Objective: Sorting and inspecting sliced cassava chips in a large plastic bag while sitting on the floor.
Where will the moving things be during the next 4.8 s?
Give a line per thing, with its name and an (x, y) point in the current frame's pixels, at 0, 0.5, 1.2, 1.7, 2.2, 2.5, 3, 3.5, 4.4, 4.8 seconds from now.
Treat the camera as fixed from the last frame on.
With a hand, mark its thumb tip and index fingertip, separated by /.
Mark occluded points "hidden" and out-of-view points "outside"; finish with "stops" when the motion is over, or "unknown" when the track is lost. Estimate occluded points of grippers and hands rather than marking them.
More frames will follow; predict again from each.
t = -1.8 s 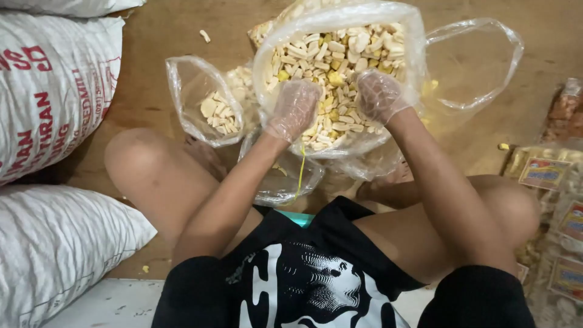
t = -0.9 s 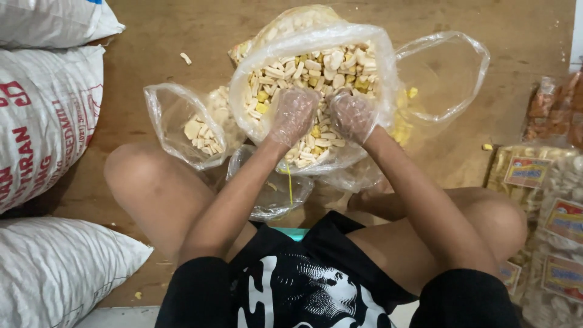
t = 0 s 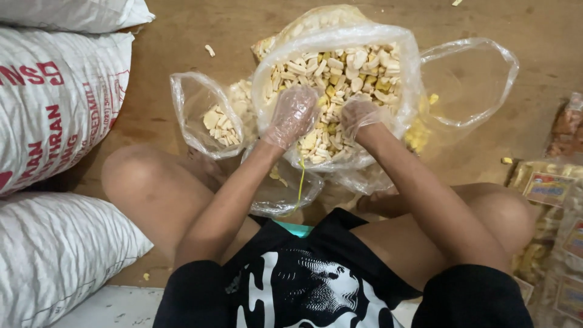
handful of yellow cassava chips: hidden hidden hidden (353, 90) (493, 79) hidden hidden hidden hidden hidden
left hand: (317, 108)/(310, 97) (314, 111)/(314, 98) (323, 109)/(324, 95) (349, 99)/(354, 91) (499, 78)/(502, 72) (492, 88)/(511, 68) (404, 83)/(398, 78) (337, 108)/(336, 103) (352, 112)/(349, 114) (364, 103)/(360, 101)
right hand: (338, 114)/(345, 108) (344, 115)/(353, 118) (334, 110)/(347, 112) (365, 96)/(371, 104) (499, 85)/(504, 84) (527, 94)/(531, 78) (429, 91)/(422, 107) (362, 92)/(359, 98) (370, 95)/(368, 103) (384, 93)/(381, 102)

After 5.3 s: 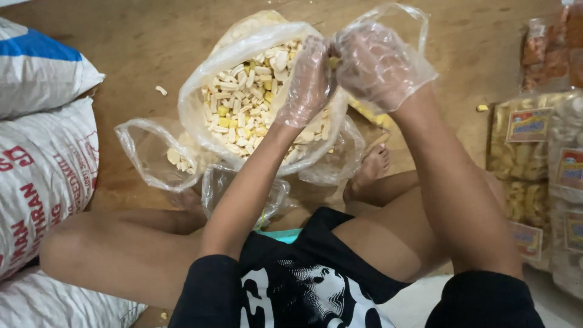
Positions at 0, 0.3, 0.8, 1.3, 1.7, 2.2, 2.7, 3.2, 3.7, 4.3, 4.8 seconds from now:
handful of yellow cassava chips: (334, 62) (376, 49) hidden hidden hidden hidden hidden hidden hidden hidden hidden
left hand: (335, 63)/(339, 53) (373, 49)/(384, 28) (383, 56)/(387, 25) (295, 69)/(293, 62) (230, 101)/(229, 91) (228, 87)/(224, 82) (217, 75)/(213, 72) (220, 84)/(221, 76) (169, 101)/(169, 98) (88, 143)/(83, 139) (97, 136)/(91, 131)
right hand: (350, 65)/(343, 51) (390, 37)/(386, 34) (411, 59)/(409, 49) (384, 94)/(382, 82) (287, 70)/(284, 54) (241, 70)/(236, 51) (252, 70)/(254, 64) (269, 79)/(268, 79) (203, 90)/(205, 88) (123, 169)/(117, 160) (148, 139)/(134, 128)

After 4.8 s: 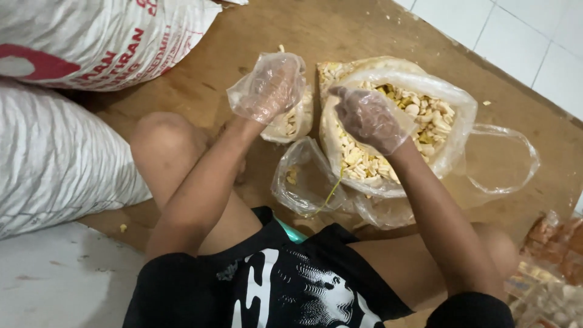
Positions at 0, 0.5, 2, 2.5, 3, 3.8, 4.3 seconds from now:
left hand: (308, 77)/(304, 68) (372, 121)/(366, 118) (376, 111)/(368, 112) (327, 89)/(326, 91) (262, 87)/(262, 87) (343, 101)/(338, 103) (379, 119)/(372, 125)
right hand: (336, 111)/(330, 94) (397, 140)/(402, 132) (388, 122)/(392, 110) (343, 112)/(343, 95) (289, 99)/(287, 92) (370, 118)/(372, 110) (381, 155)/(380, 153)

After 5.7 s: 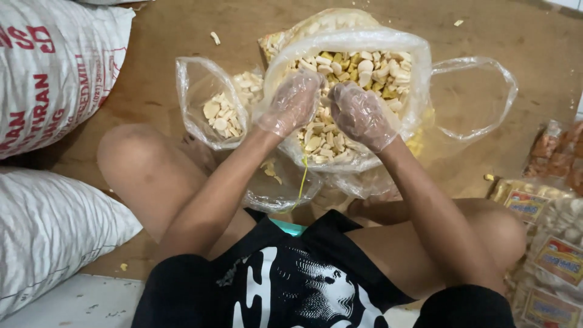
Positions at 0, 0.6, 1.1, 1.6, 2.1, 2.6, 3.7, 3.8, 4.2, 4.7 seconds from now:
left hand: (318, 94)/(317, 91) (242, 66)/(251, 69) (188, 78)/(192, 81) (238, 75)/(236, 78) (321, 86)/(315, 86) (325, 84)/(320, 80) (311, 91)/(309, 91) (301, 83)/(300, 83) (211, 68)/(203, 59) (174, 78)/(177, 83)
right hand: (329, 105)/(332, 98) (279, 88)/(277, 79) (206, 99)/(206, 95) (279, 84)/(277, 75) (344, 105)/(346, 97) (334, 99)/(333, 88) (327, 93)/(328, 78) (320, 93)/(322, 81) (253, 109)/(251, 97) (214, 109)/(207, 95)

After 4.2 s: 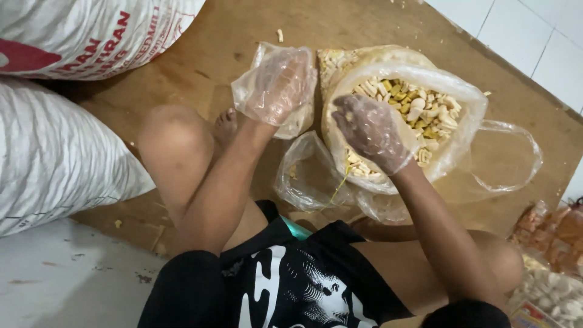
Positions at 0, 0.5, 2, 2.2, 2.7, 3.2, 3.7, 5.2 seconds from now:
left hand: (315, 70)/(310, 60) (276, 68)/(273, 73) (375, 105)/(376, 103) (382, 104)/(384, 116) (375, 104)/(374, 105) (373, 111)/(373, 111) (368, 111)/(364, 111) (372, 117)/(374, 107)
right hand: (334, 116)/(335, 105) (297, 106)/(296, 92) (379, 127)/(385, 126) (383, 121)/(387, 111) (385, 107)/(390, 107) (388, 110)/(389, 118) (377, 117)/(380, 113) (424, 123)/(423, 119)

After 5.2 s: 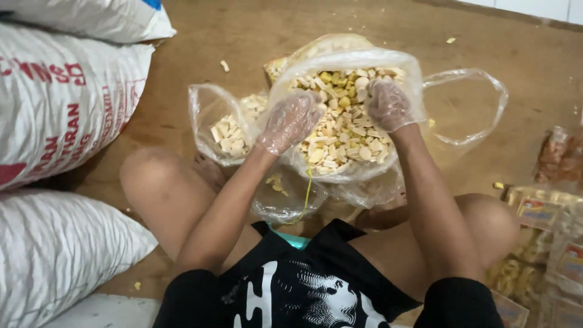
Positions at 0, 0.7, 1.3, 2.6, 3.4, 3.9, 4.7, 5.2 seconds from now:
handful of yellow cassava chips: hidden hidden (339, 90) (372, 90) (517, 106) hidden hidden hidden
left hand: (313, 112)/(312, 102) (330, 102)/(329, 98) (325, 94)/(325, 97) (371, 96)/(377, 85) (511, 111)/(531, 91) (453, 101)/(465, 85) (333, 128)/(330, 117) (332, 128)/(332, 121)
right hand: (370, 98)/(370, 94) (343, 107)/(350, 87) (357, 90)/(357, 77) (384, 103)/(394, 90) (550, 120)/(571, 108) (515, 114)/(533, 100) (356, 112)/(362, 120) (333, 112)/(340, 109)

